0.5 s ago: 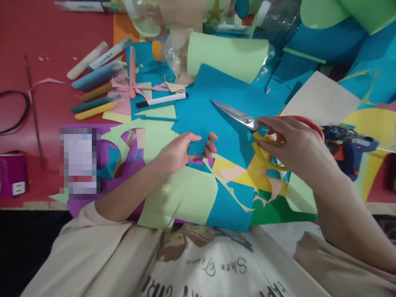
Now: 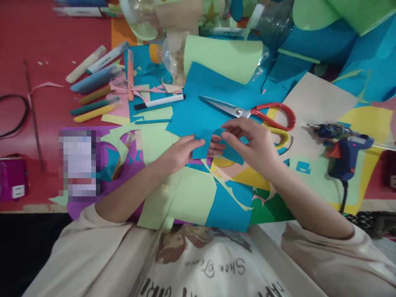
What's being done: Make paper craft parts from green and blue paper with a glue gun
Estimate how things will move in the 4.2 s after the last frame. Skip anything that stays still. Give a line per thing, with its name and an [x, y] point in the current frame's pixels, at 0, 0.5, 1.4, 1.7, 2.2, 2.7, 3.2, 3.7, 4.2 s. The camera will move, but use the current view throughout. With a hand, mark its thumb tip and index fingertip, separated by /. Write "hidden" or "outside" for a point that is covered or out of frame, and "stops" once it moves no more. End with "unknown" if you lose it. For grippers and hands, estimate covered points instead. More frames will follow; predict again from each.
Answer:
blue paper strip: [203, 144] [213, 140] [215, 138] [208, 128] [205, 127] [204, 125] [198, 122] [197, 129] [197, 136]
left hand: [209, 139]/[216, 140] [215, 143]/[218, 143] [203, 132]/[209, 130] [198, 128]/[203, 119] [206, 138]/[202, 113] [206, 143]/[204, 110] [188, 127]/[189, 101] [196, 129]/[190, 102] [198, 130]/[201, 116]
right hand: [223, 132]/[220, 132] [220, 132]/[223, 135] [228, 133]/[226, 133] [215, 152]/[214, 153] [214, 148]/[212, 136] [213, 150]/[208, 137] [212, 158]/[200, 155] [209, 165]/[201, 166] [209, 161]/[210, 168]

